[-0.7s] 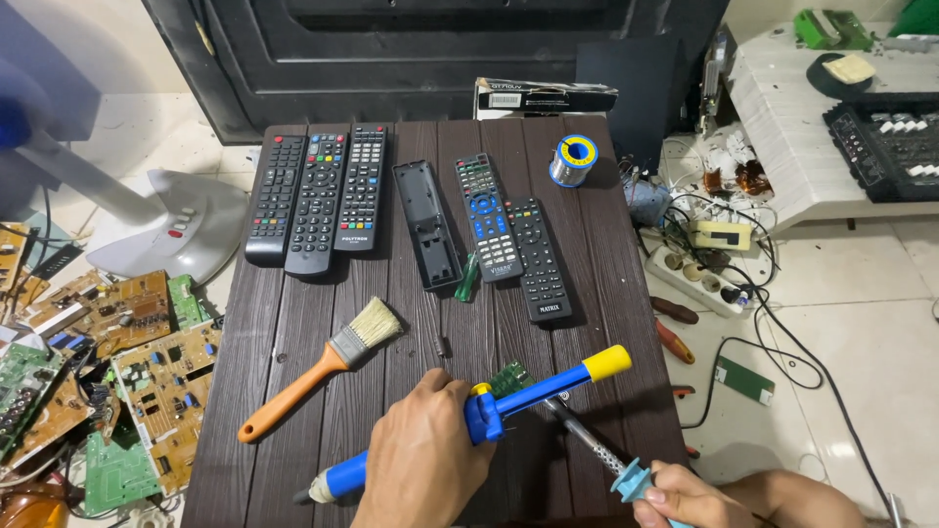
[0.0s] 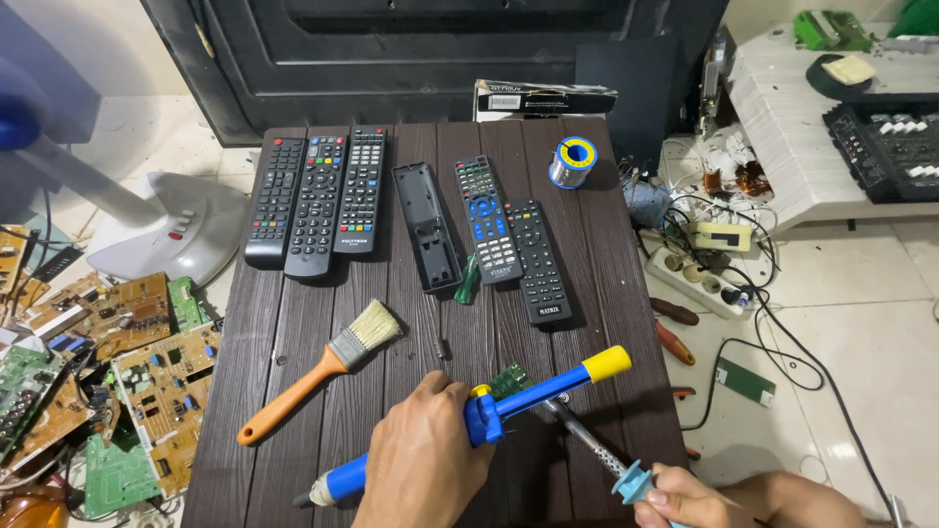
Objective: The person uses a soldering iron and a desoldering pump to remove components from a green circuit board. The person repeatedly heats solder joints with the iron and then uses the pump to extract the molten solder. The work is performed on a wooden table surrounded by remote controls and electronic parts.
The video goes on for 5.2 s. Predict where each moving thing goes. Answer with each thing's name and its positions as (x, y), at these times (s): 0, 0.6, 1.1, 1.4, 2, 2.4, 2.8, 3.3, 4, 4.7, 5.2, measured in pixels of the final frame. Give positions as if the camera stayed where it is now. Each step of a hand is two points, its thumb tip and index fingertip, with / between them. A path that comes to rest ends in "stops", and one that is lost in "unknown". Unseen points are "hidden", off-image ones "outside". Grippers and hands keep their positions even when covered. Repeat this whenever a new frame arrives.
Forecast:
right hand: (654, 492)/(657, 520) (653, 496)/(658, 522) (656, 500)/(660, 523) (647, 492)/(651, 527) (652, 490)/(657, 526) (654, 491)/outside (661, 492)/(673, 525) (680, 508)/(664, 501) (661, 495)/(655, 522) (658, 497)/(659, 526) (661, 498)/(652, 520)

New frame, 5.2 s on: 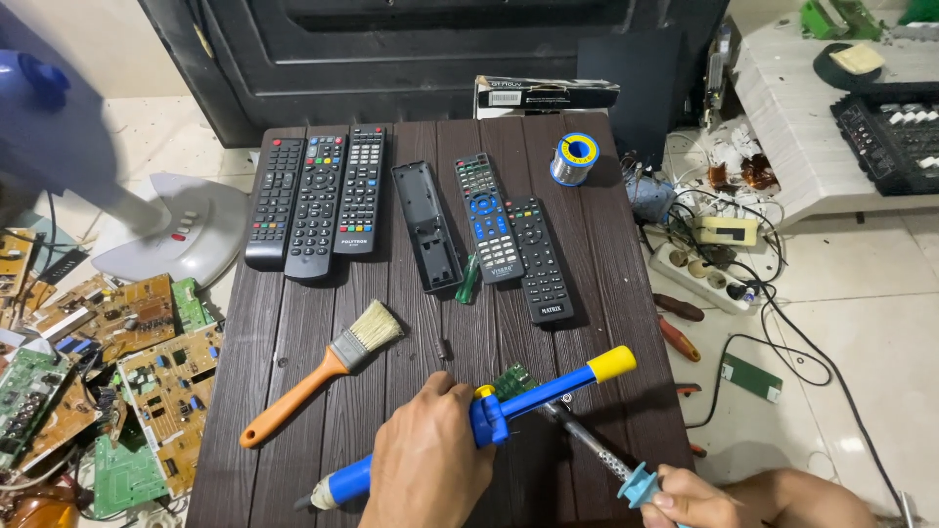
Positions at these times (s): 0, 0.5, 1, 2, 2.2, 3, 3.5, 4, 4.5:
blue and yellow desoldering pump: (477, 422) (477, 422) (477, 423) (478, 422) (478, 422) (477, 422) (476, 421) (472, 422) (449, 470)
soldering iron with light blue handle: (635, 483) (635, 479) (635, 480) (631, 480) (631, 479) (633, 481) (631, 477) (643, 464) (707, 446)
small green circuit board: (511, 384) (511, 385) (510, 385) (512, 384) (512, 384) (511, 384) (511, 383) (513, 386) (512, 451)
left hand: (480, 442)/(468, 418) (474, 443)/(467, 418) (473, 440)/(466, 423) (477, 440)/(467, 419) (475, 440)/(465, 423) (476, 444)/(465, 421) (473, 441)/(464, 423) (476, 438)/(465, 430) (474, 489)/(479, 437)
right hand: (667, 494)/(658, 517) (662, 489)/(660, 526) (659, 488)/(662, 526) (658, 495)/(654, 522) (656, 491)/(652, 525) (662, 498)/(662, 513) (659, 490)/(657, 522) (661, 484)/(662, 502) (713, 464)/(707, 446)

